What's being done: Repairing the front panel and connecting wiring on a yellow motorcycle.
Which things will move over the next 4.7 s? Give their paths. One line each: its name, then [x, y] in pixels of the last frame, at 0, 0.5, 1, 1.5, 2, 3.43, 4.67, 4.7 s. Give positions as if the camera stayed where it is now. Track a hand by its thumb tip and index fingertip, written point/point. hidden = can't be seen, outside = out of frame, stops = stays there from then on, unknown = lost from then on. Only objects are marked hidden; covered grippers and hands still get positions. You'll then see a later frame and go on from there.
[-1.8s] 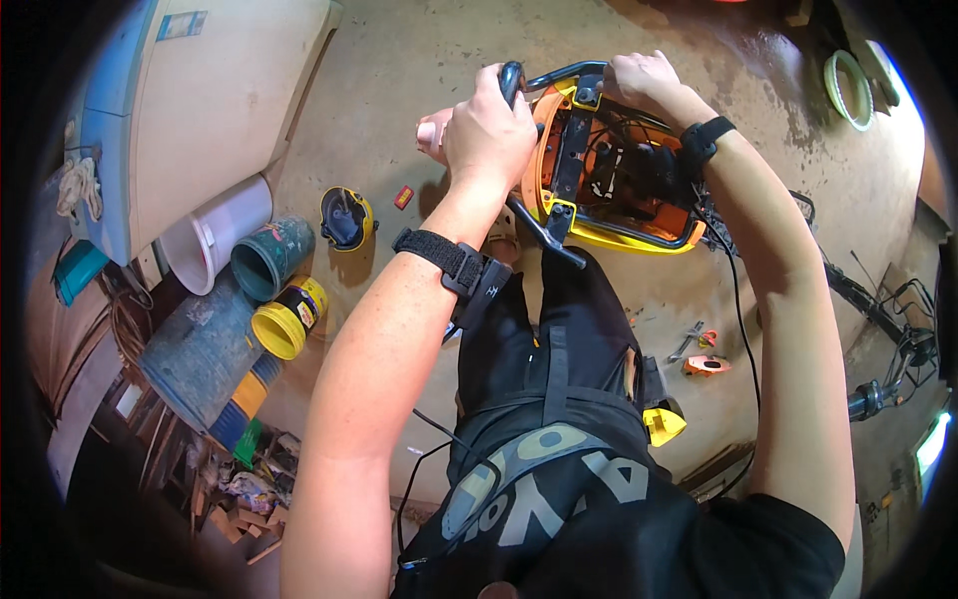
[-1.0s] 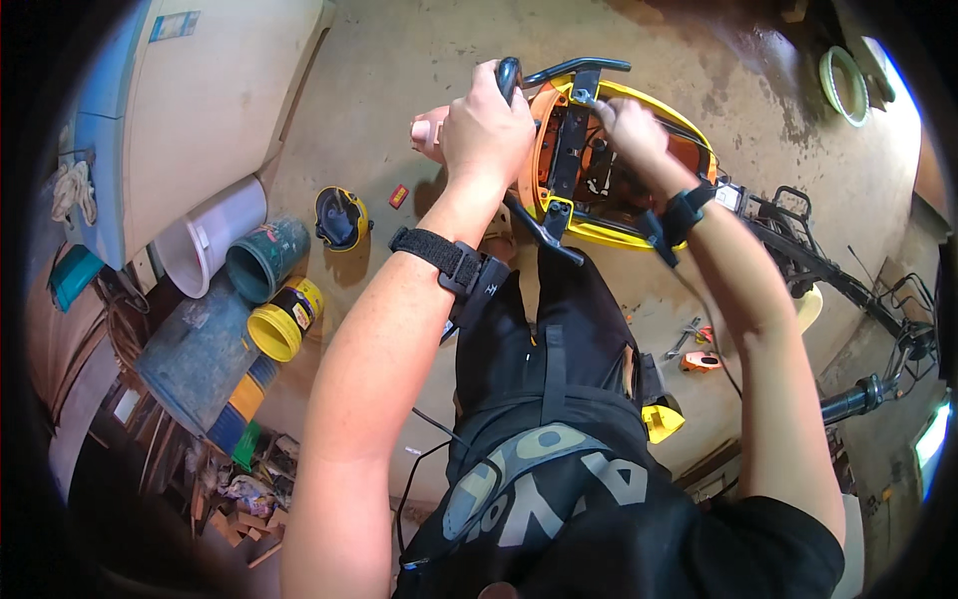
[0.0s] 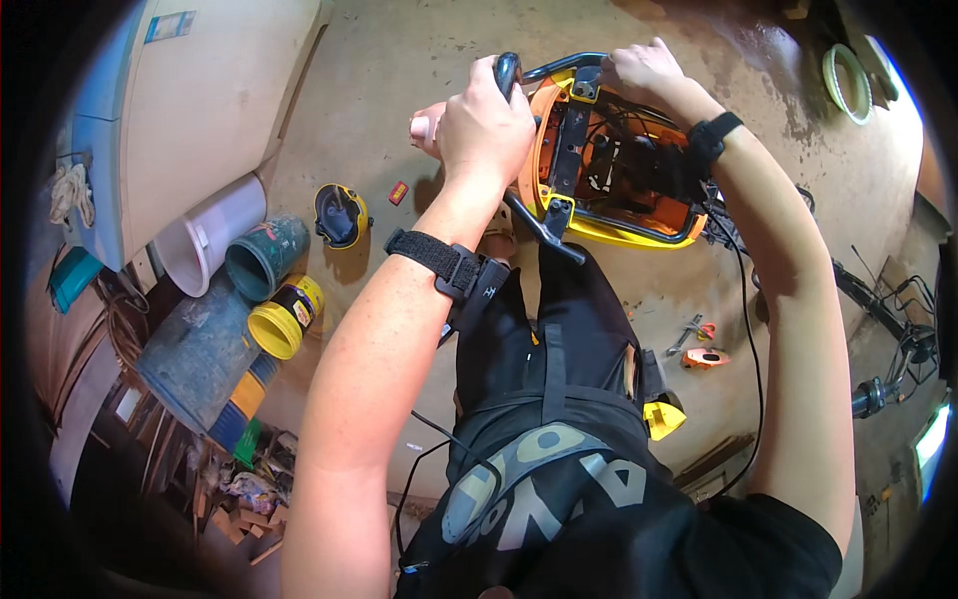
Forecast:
silver open-end wrench: [605, 84] [588, 67] [597, 112] [593, 108] [607, 81] [605, 101] [610, 85] [612, 86]
right hand: [603, 77]/[613, 75] [588, 63]/[596, 60] [593, 113]/[606, 124] [595, 108]/[596, 117] [608, 78]/[617, 76] [599, 102]/[619, 111] [607, 87]/[625, 89] [608, 89]/[627, 92]

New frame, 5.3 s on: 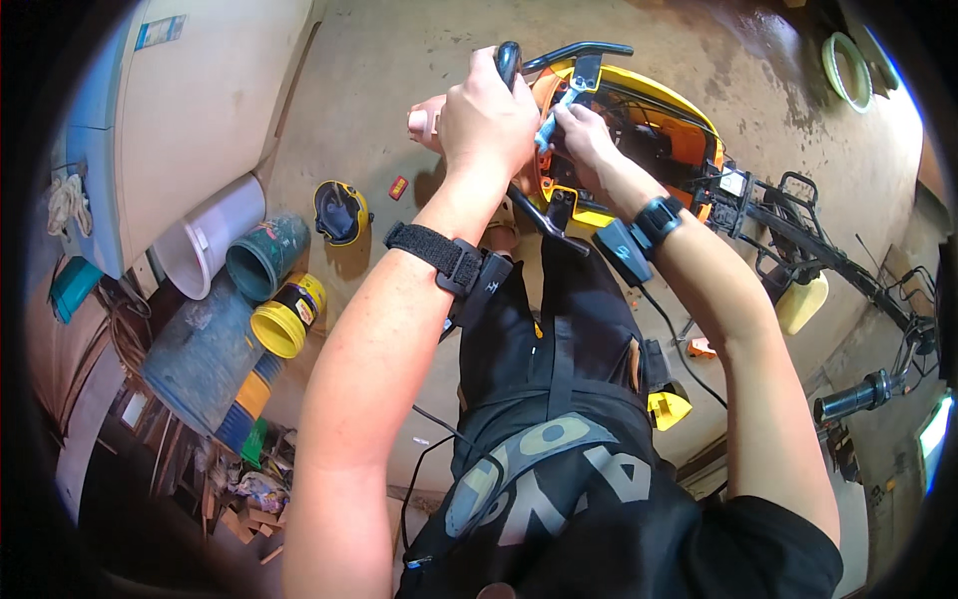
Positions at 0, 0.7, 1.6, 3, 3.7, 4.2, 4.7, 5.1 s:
silver open-end wrench: [558, 114] [609, 74] [607, 74] hidden hidden hidden hidden hidden
right hand: [559, 103]/[543, 110] [607, 70]/[624, 74] [611, 72]/[618, 70] [570, 101]/[592, 117] [584, 126]/[585, 128] [569, 145]/[574, 133] [571, 127]/[570, 117] [585, 141]/[589, 125]

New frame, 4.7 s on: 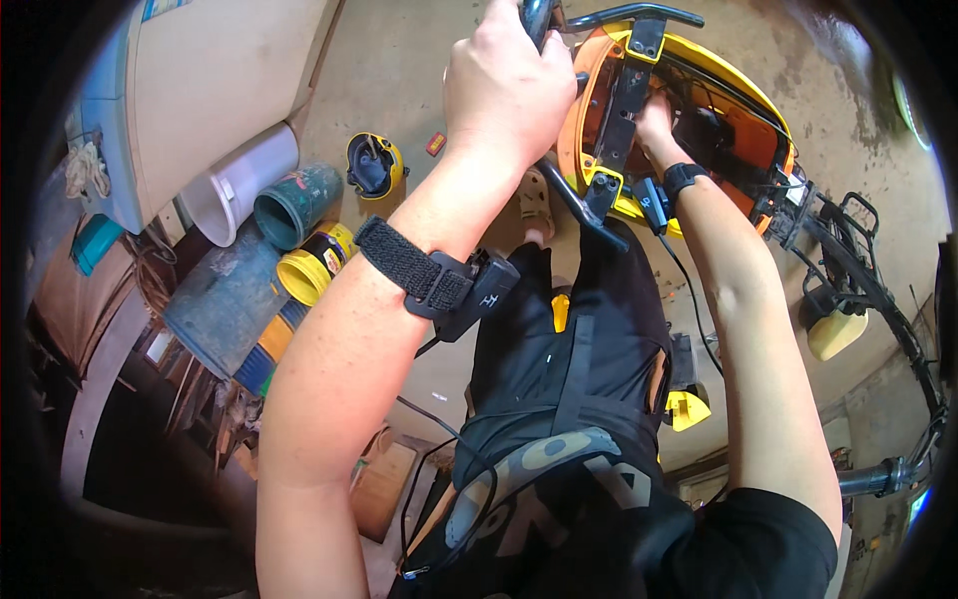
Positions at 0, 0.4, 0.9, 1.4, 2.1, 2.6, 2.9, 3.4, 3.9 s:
silver open-end wrench: hidden hidden [760, 175] outside hidden hidden [817, 336] [681, 73] [682, 58]
left hand: [546, 25]/[534, 6] [551, 32]/[533, 11] [557, 33]/[534, 14] [564, 26]/[538, 14] [588, 29]/[561, 15] [587, 25]/outside [588, 19]/outside [557, 33]/[539, 0] [560, 37]/[544, 3]
right hand: [625, 99]/[625, 88] [640, 117]/[645, 100] [786, 204]/[783, 173] unknown

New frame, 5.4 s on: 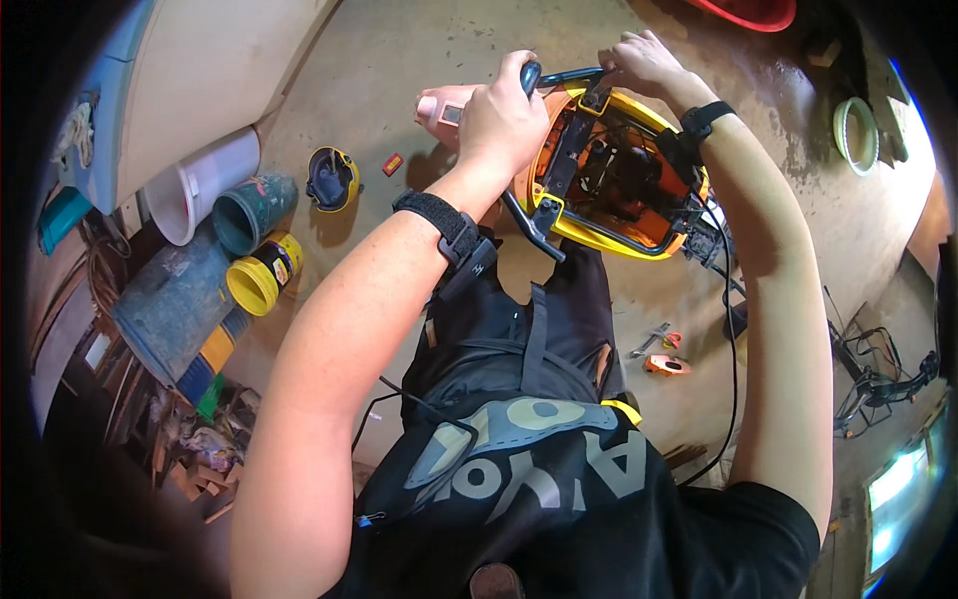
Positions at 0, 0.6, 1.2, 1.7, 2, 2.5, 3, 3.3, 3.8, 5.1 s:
silver open-end wrench: [611, 78] [620, 114] [606, 125] [616, 103] [617, 89] [615, 87] [612, 82] [622, 97] [619, 99] [620, 109]
right hand: [605, 84]/[613, 71] [613, 110]/[632, 117] [602, 126]/[595, 146] [609, 102]/[633, 108] [611, 91]/[629, 86] [605, 87]/[626, 81] [610, 86]/[629, 77] [615, 94]/[644, 97] [612, 97]/[639, 102] [618, 104]/[628, 110]

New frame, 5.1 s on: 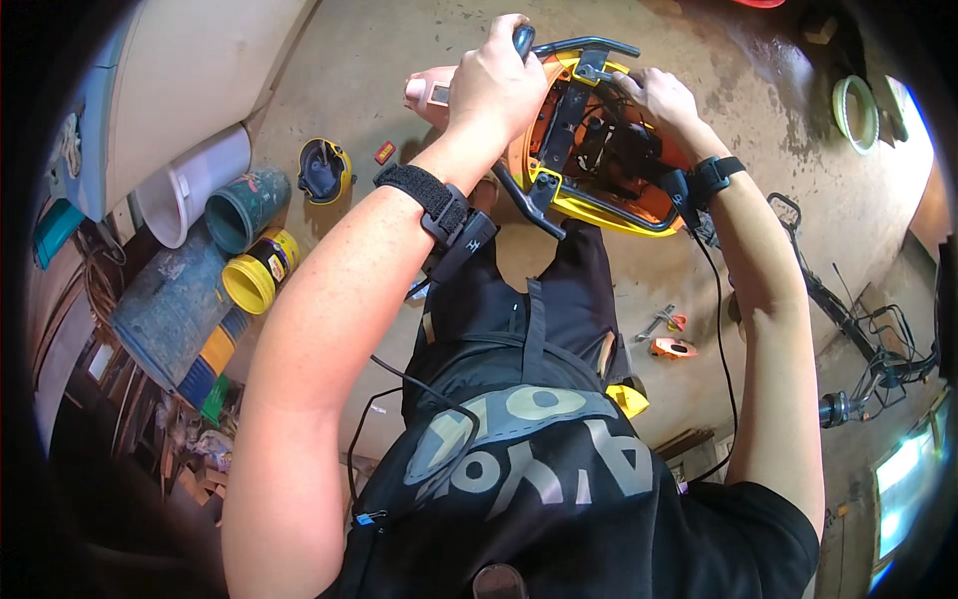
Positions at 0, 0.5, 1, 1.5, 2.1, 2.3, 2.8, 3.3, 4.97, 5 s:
silver open-end wrench: [617, 81] [618, 66] [606, 88] [606, 92] [575, 97] [607, 94] [615, 84] [619, 69] [592, 97] [591, 97]
right hand: [615, 75]/[625, 82] [611, 65]/[631, 67] [605, 87]/[623, 108] [606, 89]/[617, 110] [572, 104]/[555, 117] [610, 92]/[615, 114] [611, 81]/[625, 88] [612, 70]/[633, 70] [594, 101]/[582, 126] [594, 101]/[582, 126]

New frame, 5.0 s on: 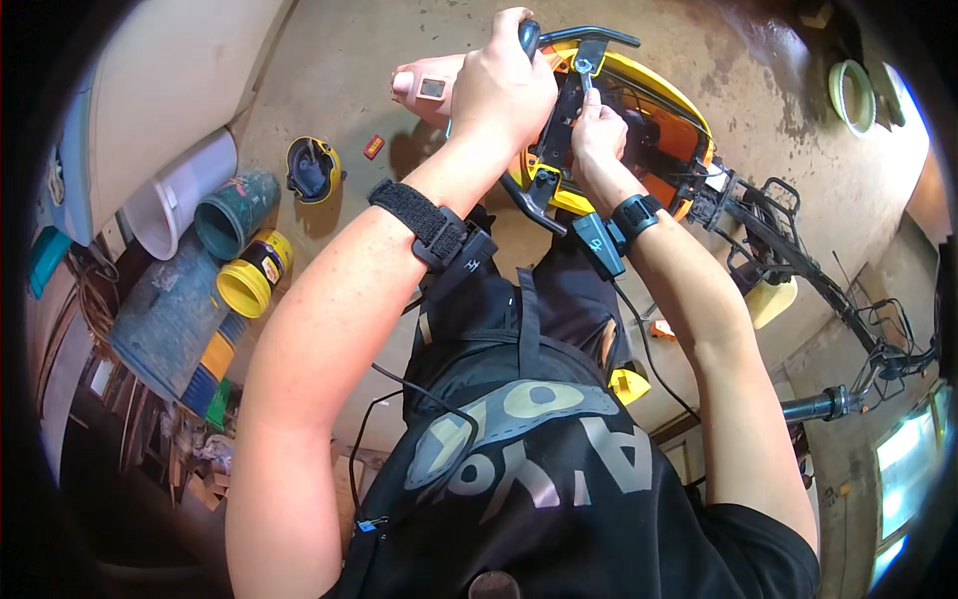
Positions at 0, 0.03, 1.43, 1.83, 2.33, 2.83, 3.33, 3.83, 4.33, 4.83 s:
silver open-end wrench: [588, 87] [587, 87] [621, 61] [616, 50] [613, 49] [613, 50] [615, 60] [629, 50] [577, 169] [573, 167]
left hand: [538, 51]/[518, 17] [536, 50]/[517, 18] [542, 51]/[516, 14] [531, 44]/[512, 19] [532, 46]/[515, 19] [528, 52]/[511, 16] [532, 54]/[515, 18] [541, 48]/[514, 13] [552, 53]/[539, 83] [550, 57]/[524, 65]
right hand: [591, 91]/[578, 117] [591, 91]/[578, 117] [617, 62]/[632, 61] [617, 50]/[629, 46] [612, 48]/[627, 43] [614, 50]/[629, 47] [611, 57]/[635, 61] [628, 47]/[647, 57] [583, 170]/[599, 176] [571, 168]/[591, 169]

